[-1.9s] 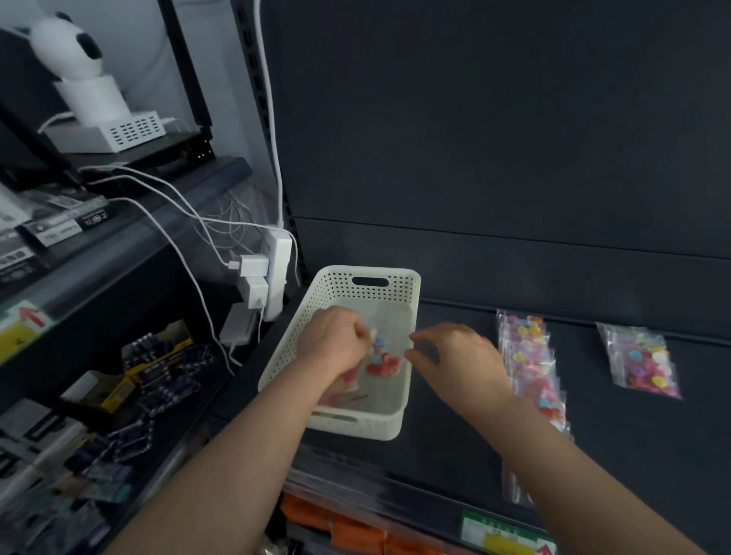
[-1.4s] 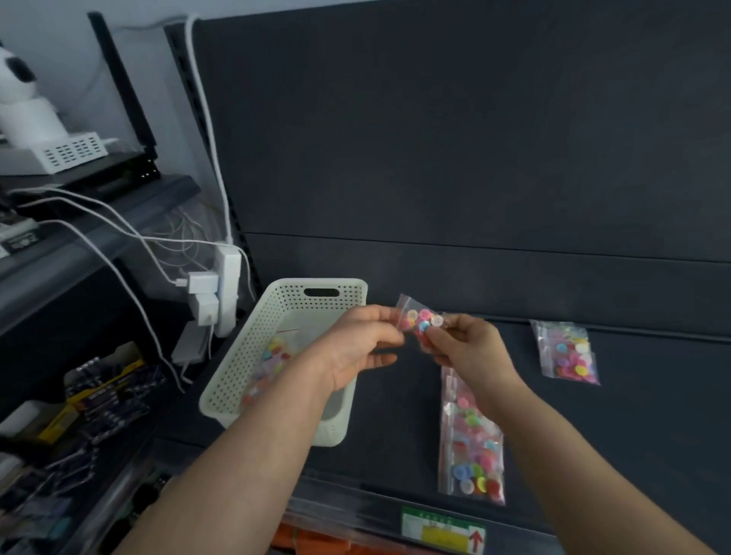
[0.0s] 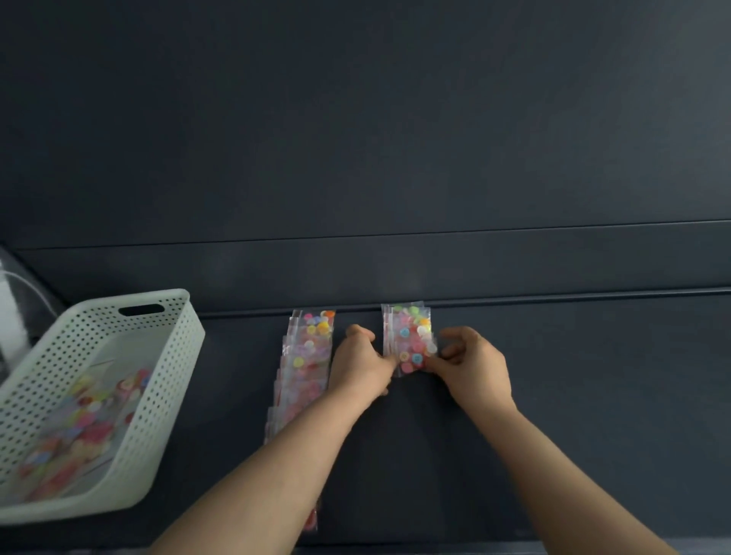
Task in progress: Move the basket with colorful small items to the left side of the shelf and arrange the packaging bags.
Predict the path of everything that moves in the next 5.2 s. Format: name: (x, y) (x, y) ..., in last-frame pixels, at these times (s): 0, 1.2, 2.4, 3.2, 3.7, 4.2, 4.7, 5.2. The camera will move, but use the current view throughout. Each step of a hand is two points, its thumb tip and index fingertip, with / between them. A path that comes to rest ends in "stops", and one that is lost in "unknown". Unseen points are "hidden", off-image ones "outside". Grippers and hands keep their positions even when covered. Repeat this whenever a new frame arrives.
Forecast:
small clear bag of colorful buttons: hidden hidden (78, 381) (349, 374) (402, 408) (412, 385) (400, 386) (400, 386)
left hand: (395, 353)/(371, 335) (219, 346)/(215, 346) (98, 384)/(78, 374) (331, 353)/(334, 368) (373, 381)/(379, 391) (384, 369)/(381, 368) (367, 359)/(362, 348) (107, 384)/(113, 384)
right hand: (425, 360)/(439, 337) (267, 353)/(256, 340) (119, 383)/(137, 363) (383, 351)/(373, 366) (426, 420)/(425, 405) (435, 378)/(440, 361) (418, 365)/(407, 352) (219, 385)/(209, 383)

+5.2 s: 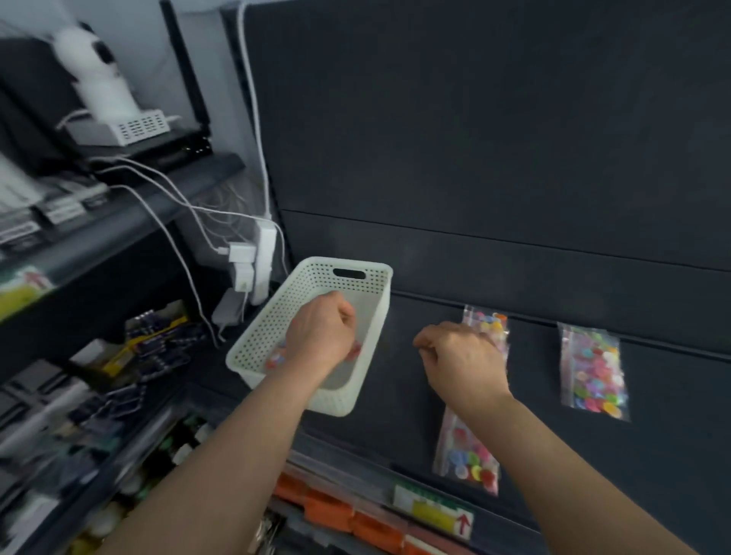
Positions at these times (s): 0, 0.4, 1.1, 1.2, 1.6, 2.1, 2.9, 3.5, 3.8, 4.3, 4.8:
small clear bag of mostly red buttons: hidden (349, 350) (409, 305) (431, 313) (532, 350) (588, 417) (613, 419) (613, 419) (613, 419) (613, 419) hidden
small clear bag of colorful buttons: hidden hidden hidden hidden (350, 326) (350, 326) (350, 326) (350, 326) (351, 327) (380, 281) (526, 362)
left hand: (351, 317)/(356, 317) (353, 337)/(334, 340) (399, 287)/(394, 289) (417, 294)/(416, 301) (508, 329)/(512, 342) (577, 393)/(571, 405) (497, 340)/(496, 343) (324, 319)/(329, 323) (356, 317)/(339, 319) (380, 282)/(370, 281) (501, 349)/(502, 353)
right hand: (428, 343)/(417, 340) (362, 331)/(368, 318) (411, 301)/(412, 308) (445, 306)/(439, 313) (552, 352)/(551, 349) (631, 420)/(642, 401) (538, 370)/(524, 360) (367, 331)/(370, 321) (356, 331)/(366, 322) (386, 309)/(393, 307) (535, 360)/(529, 364)

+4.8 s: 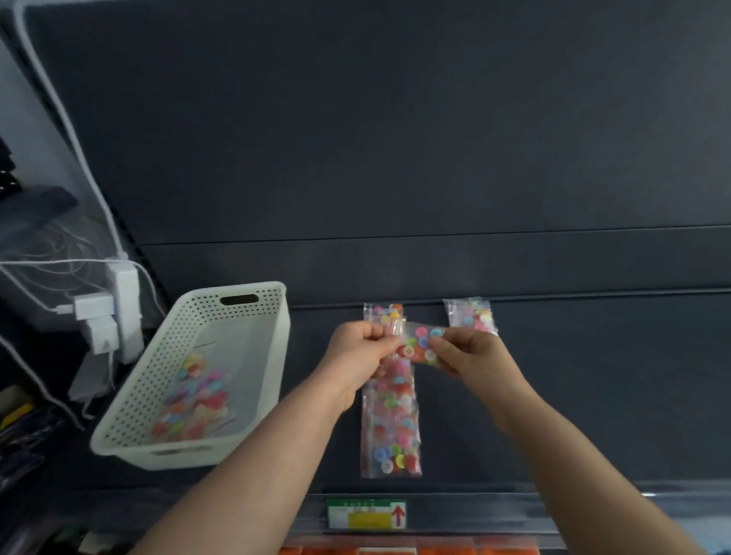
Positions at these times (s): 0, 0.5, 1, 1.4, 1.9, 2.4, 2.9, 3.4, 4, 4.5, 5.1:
small clear bag of colorful buttons: (420, 344) (499, 384) (495, 378) (494, 380) (492, 381) (492, 381) (492, 381) (492, 381) (492, 381) hidden hidden
small clear bag of colorful buttons: hidden hidden hidden hidden hidden hidden hidden (209, 377) (352, 352) (481, 386) (489, 391)
left hand: (398, 338)/(400, 341) (476, 376)/(473, 386) (473, 365)/(452, 354) (373, 338)/(375, 338) (188, 384)/(193, 382) (237, 389)/(233, 374) (227, 409)/(219, 376) (198, 385)/(207, 372) (325, 340)/(333, 320) (464, 390)/(458, 374) (487, 388)/(454, 365)
right hand: (427, 340)/(423, 345) (509, 384)/(523, 367) (506, 371)/(515, 353) (448, 368)/(438, 361) (269, 370)/(267, 358) (260, 371)/(263, 360) (267, 366)/(268, 356) (275, 369)/(267, 359) (364, 354)/(361, 355) (502, 385)/(500, 376) (513, 385)/(524, 360)

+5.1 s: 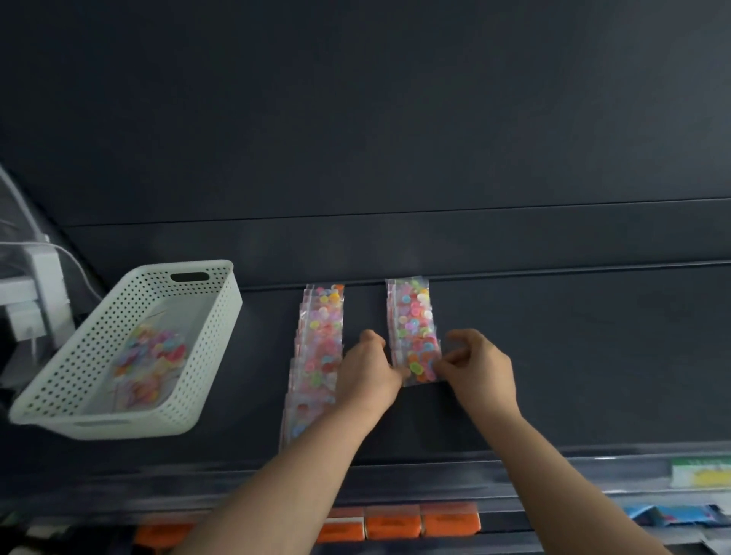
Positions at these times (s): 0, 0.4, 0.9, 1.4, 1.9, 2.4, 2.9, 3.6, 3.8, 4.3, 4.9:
small clear bag of mostly pink buttons: hidden hidden hidden (152, 382) (177, 350) (296, 335) (389, 367) (421, 382) (417, 380) (426, 382) (426, 382)
left hand: (412, 365)/(383, 343) (366, 334)/(359, 324) (137, 354)/(138, 348) (143, 388)/(142, 374) (171, 337)/(178, 281) (277, 340)/(285, 315) (363, 367)/(366, 355) (412, 374)/(390, 356) (405, 364)/(381, 343) (221, 334)/(225, 331) (168, 362)/(171, 351)
right hand: (435, 361)/(448, 336) (402, 341)/(394, 327) (235, 345)/(227, 346) (180, 351)/(187, 343) (183, 326)/(188, 302) (307, 329)/(309, 329) (410, 351)/(401, 363) (430, 371)/(445, 358) (436, 370)/(445, 349) (289, 348)/(279, 340) (173, 352)/(185, 336)

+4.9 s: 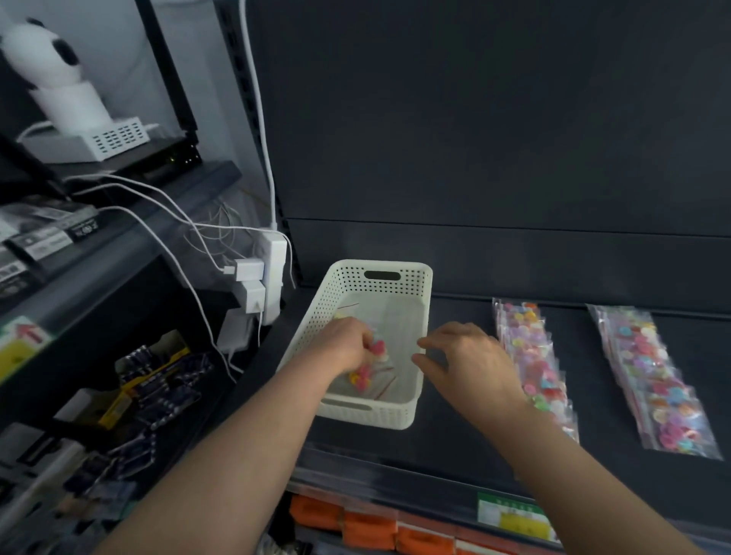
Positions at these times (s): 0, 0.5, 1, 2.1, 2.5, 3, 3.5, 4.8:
small clear bag of colorful buttons: (362, 378) (363, 380) (357, 375) (599, 375) (719, 445) (713, 450) (684, 453) (684, 453)
left hand: (382, 356)/(380, 345) (391, 381)/(373, 368) (367, 334)/(355, 348) (568, 370)/(573, 383) (660, 446)/(663, 443) (657, 442)/(643, 453) (591, 356)/(589, 356) (393, 316)/(375, 327)
right hand: (415, 350)/(416, 336) (413, 349)/(415, 335) (424, 353)/(420, 334) (607, 372)/(604, 372) (719, 443)/(719, 420) (700, 450)/(723, 421) (659, 396)/(640, 385) (418, 346)/(417, 329)

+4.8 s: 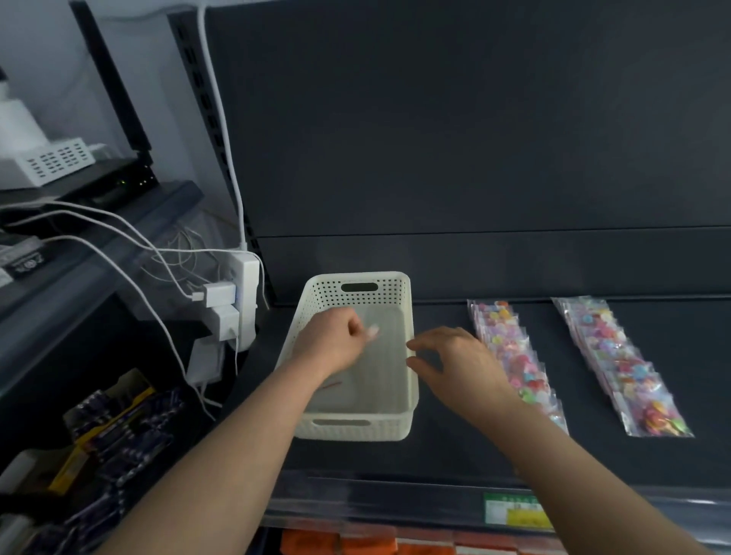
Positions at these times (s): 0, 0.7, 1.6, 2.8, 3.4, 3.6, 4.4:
small clear bag of colorful buttons: (369, 334) (559, 361) (669, 429) stops
small clear bag of colorful buttons: hidden hidden hidden (343, 346) (359, 343) (360, 342) (448, 330)
left hand: (379, 327)/(362, 340) (538, 343)/(540, 356) (648, 420)/(634, 420) (335, 362)/(339, 361) (350, 335)/(352, 331) (346, 328)/(354, 312) (448, 311)/(437, 308)
right hand: (410, 354)/(405, 337) (587, 348)/(585, 361) (700, 428)/(704, 397) (447, 354)/(434, 351) (414, 355)/(408, 344) (413, 353)/(409, 342) (469, 322)/(462, 330)

